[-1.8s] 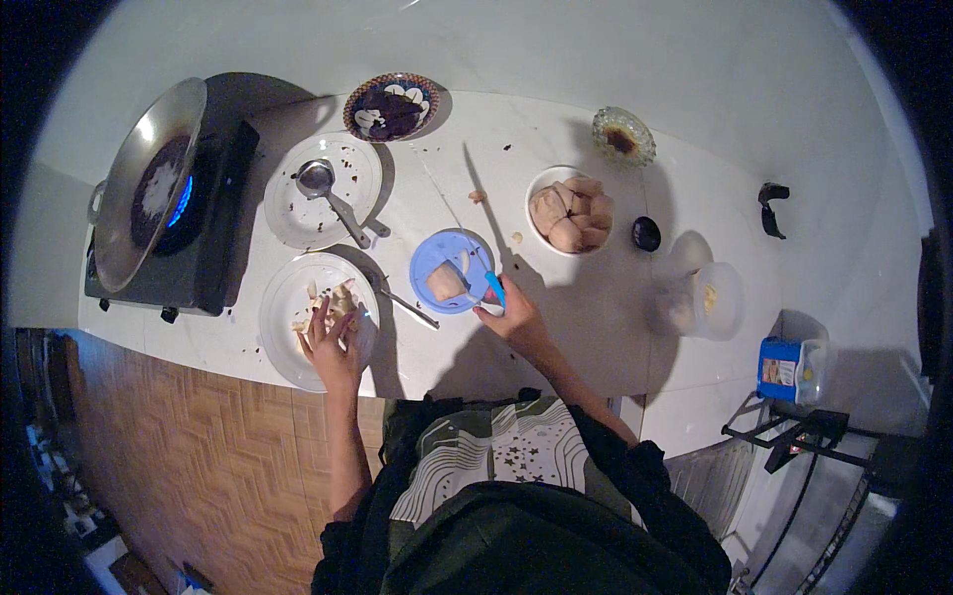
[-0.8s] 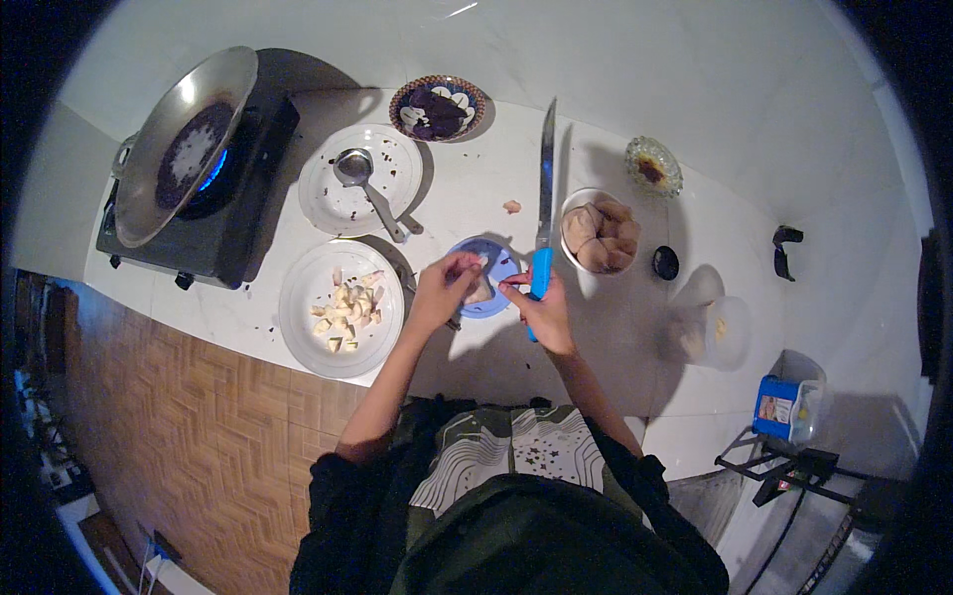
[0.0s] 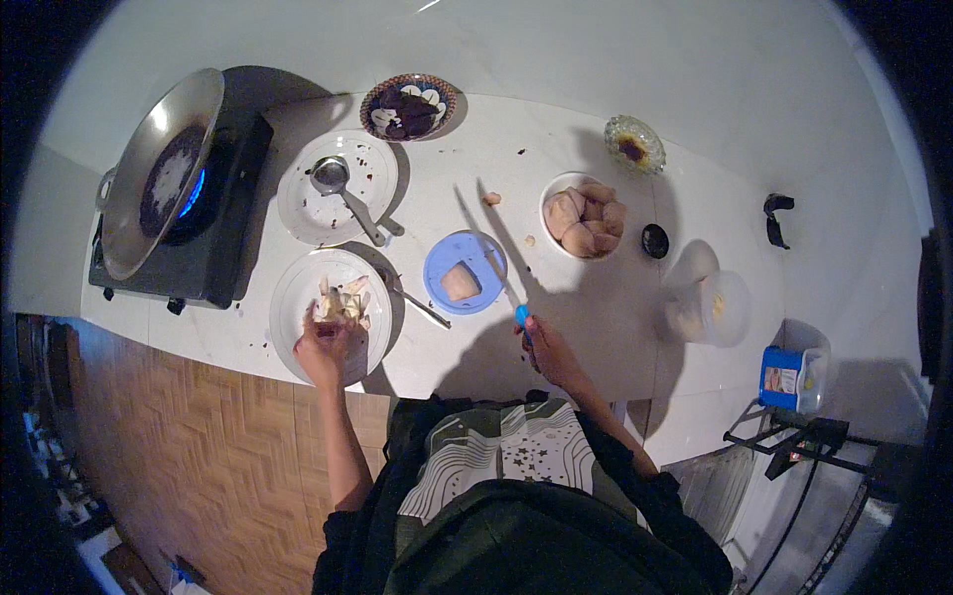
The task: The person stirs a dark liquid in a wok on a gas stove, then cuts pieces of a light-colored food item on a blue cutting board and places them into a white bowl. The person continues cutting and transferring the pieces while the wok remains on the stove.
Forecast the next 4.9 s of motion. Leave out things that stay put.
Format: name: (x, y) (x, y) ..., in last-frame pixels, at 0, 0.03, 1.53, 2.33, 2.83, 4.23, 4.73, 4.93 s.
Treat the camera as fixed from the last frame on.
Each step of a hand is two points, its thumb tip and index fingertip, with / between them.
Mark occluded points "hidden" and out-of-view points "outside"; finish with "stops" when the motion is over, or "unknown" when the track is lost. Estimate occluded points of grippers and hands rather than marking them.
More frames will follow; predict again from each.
knife with blue handle: (500, 277) (497, 283) (483, 294) (472, 255) (483, 285) (484, 238) (488, 290) (487, 288)
left hand: (351, 325)/(325, 306) (352, 325)/(325, 305) (471, 289)/(450, 266) stops
right hand: (529, 318)/(518, 335) (528, 324)/(518, 340) (514, 334)/(523, 334) (498, 296)/(501, 295) (511, 318)/(511, 318) (501, 271)/(499, 282) (515, 324)/(513, 345) (513, 324)/(517, 344)

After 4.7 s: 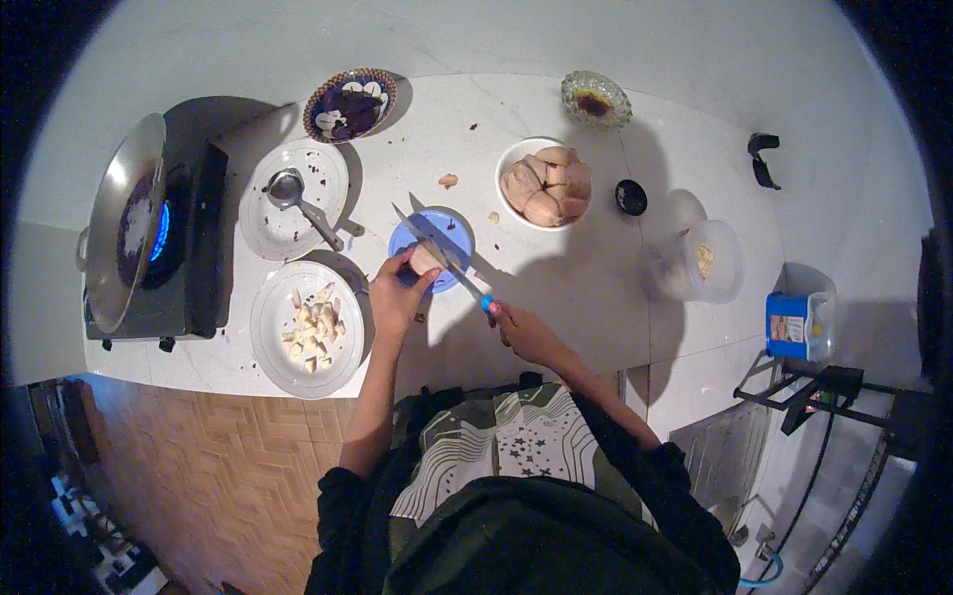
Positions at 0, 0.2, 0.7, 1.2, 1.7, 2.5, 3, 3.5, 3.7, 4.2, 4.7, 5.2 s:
knife with blue handle: (459, 275) (458, 274) (440, 260) (436, 252) (431, 237) (438, 227) (437, 225) (453, 226) (469, 211) (459, 191) (347, 224) (303, 276)
pale pinkish food chunk: (426, 260) (427, 262) (425, 259) (422, 255) (420, 246) (420, 240) (418, 240) (430, 250) stops
thin pale food slice: hidden hidden hidden hidden hidden hidden hidden (438, 229) (445, 227) (423, 243) (334, 309) (310, 335)
left hand: (436, 272)/(408, 255) (437, 275)/(411, 256) (438, 271)/(407, 254) (434, 264)/(404, 250) (431, 253)/(401, 242) (431, 246)/(401, 238) (428, 249)/(398, 238) (437, 249)/(417, 216) (448, 238)/(440, 210) (413, 245)/(422, 233) (327, 321)/(326, 307) (310, 350)/(310, 335)
right hand: (491, 306)/(495, 327) (489, 306)/(498, 326) (471, 291)/(484, 295) (463, 286)/(475, 280) (451, 264)/(465, 267) (453, 252)/(464, 259) (459, 251)/(469, 246) (481, 240)/(480, 273) (491, 232)/(483, 268) (443, 261)/(462, 250) (359, 307)/(375, 277) (315, 337)/(325, 309)

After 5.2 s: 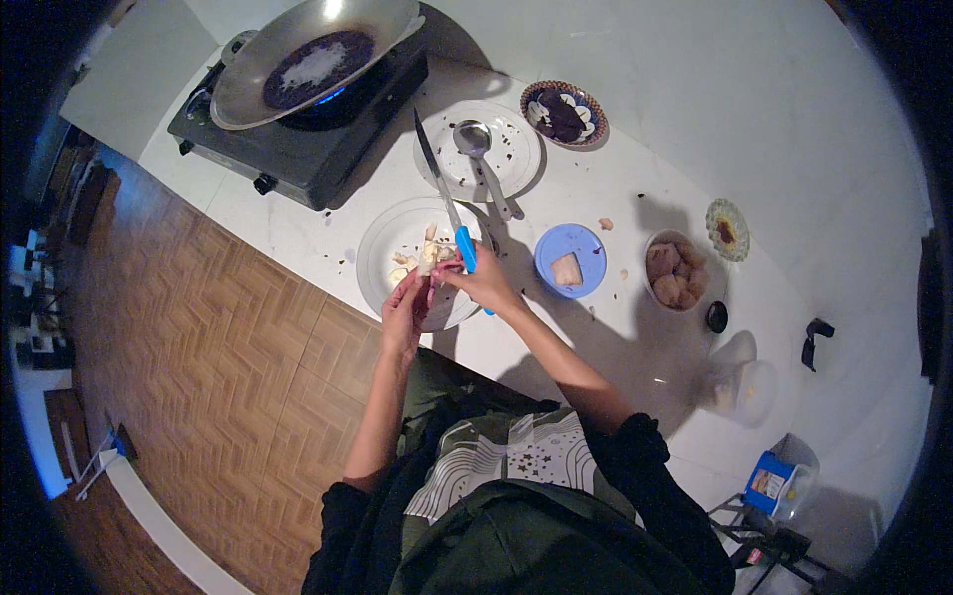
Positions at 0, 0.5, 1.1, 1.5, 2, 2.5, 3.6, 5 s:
knife with blue handle: (454, 217) (465, 212) (479, 216) (458, 228) (562, 232) (601, 295) (571, 283) (568, 263)
left hand: (416, 281)/(421, 269) (418, 279)/(413, 264) (421, 290)/(415, 279) (413, 288)/(406, 273) (444, 282)/(441, 257) (550, 294)/(544, 255) (568, 285)/(556, 255) (569, 277)/(555, 250)
right hand: (433, 273)/(450, 257) (443, 275)/(466, 255) (462, 276)/(482, 257) (463, 278)/(476, 261) (558, 274)/(553, 273) (617, 339)/(605, 340) (578, 324)/(576, 328) (573, 302)/(580, 300)

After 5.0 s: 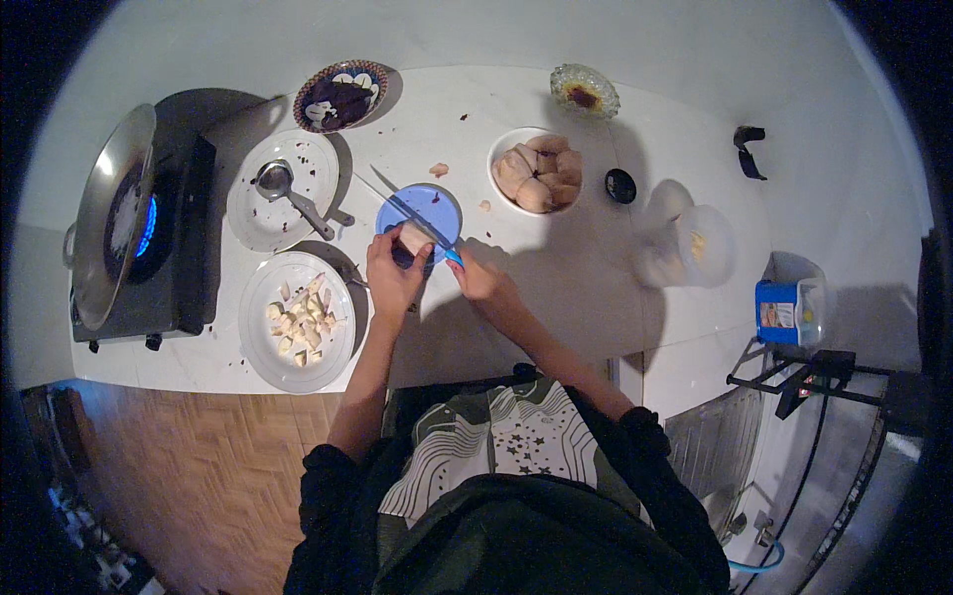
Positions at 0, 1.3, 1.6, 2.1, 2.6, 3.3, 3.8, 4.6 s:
knife with blue handle: (424, 232) (442, 217) (458, 245) (446, 242) (465, 239) (472, 236) (453, 265) (455, 255)
pale pinkish food chunk: (415, 239) (398, 231) (399, 230) (404, 235) (407, 233) (394, 231) stops
left hand: (429, 247)/(401, 231) (407, 240)/(382, 221) (409, 241)/(382, 219) (418, 246)/(394, 222) (415, 251)/(389, 223) (405, 245)/(384, 220) stops
right hand: (451, 267)/(460, 258) (475, 251)/(480, 248) (495, 284)/(500, 287) (479, 287)/(487, 281) (493, 284)/(483, 283) (503, 281)/(495, 293) (491, 300)/(501, 298) (493, 285)/(505, 282)

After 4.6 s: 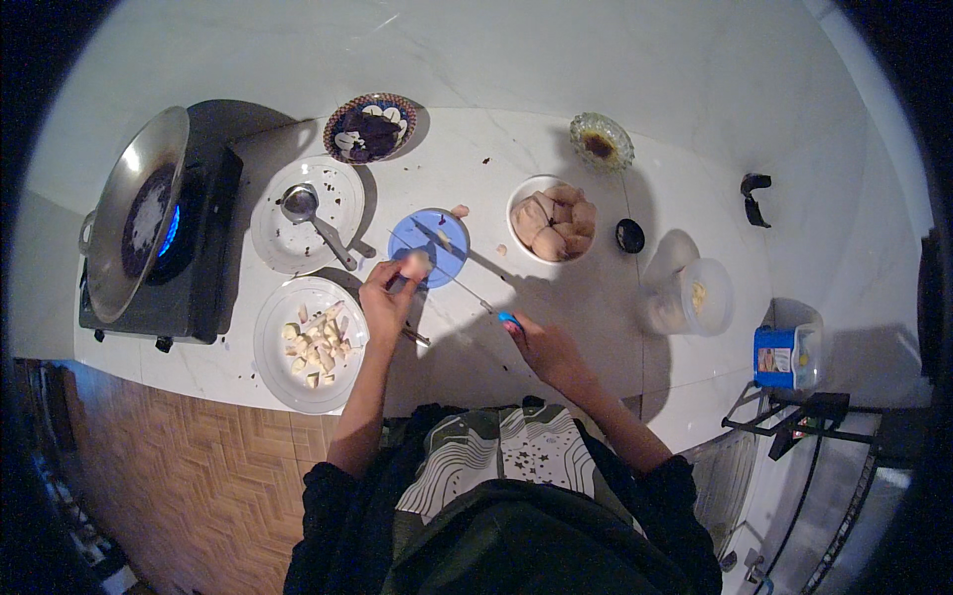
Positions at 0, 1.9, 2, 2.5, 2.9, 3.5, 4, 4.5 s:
knife with blue handle: (472, 295) (462, 270) (466, 267) (465, 288) (457, 286) (444, 275) (465, 255) (451, 285)
right hand: (506, 326)/(516, 323) (490, 307)/(500, 306) (492, 307)/(501, 307) (503, 323)/(508, 328) (492, 323)/(497, 322) (471, 310)/(481, 306) (488, 296)/(488, 296) (482, 317)/(482, 321)

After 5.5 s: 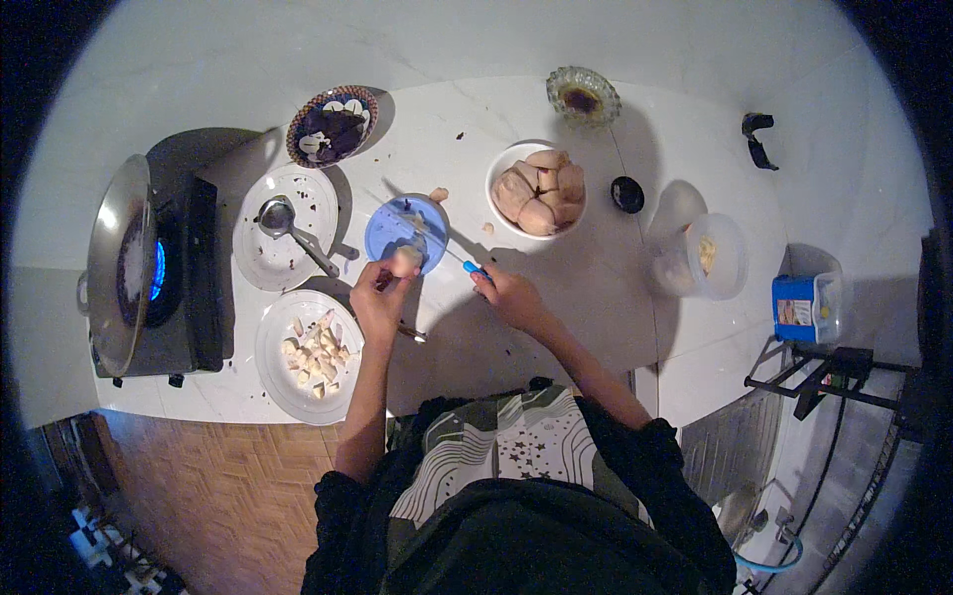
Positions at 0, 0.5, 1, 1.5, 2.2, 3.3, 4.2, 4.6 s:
knife with blue handle: (439, 247) (437, 271) (422, 263) (423, 259) (429, 269) (412, 249) (430, 234) (432, 266)
right hand: (472, 279)/(481, 279) (471, 301)/(477, 305) (457, 294)/(469, 289) (458, 287)/(467, 278) (460, 299)/(467, 304) (430, 275)/(442, 272) (457, 259)/(458, 264) (471, 303)/(478, 294)

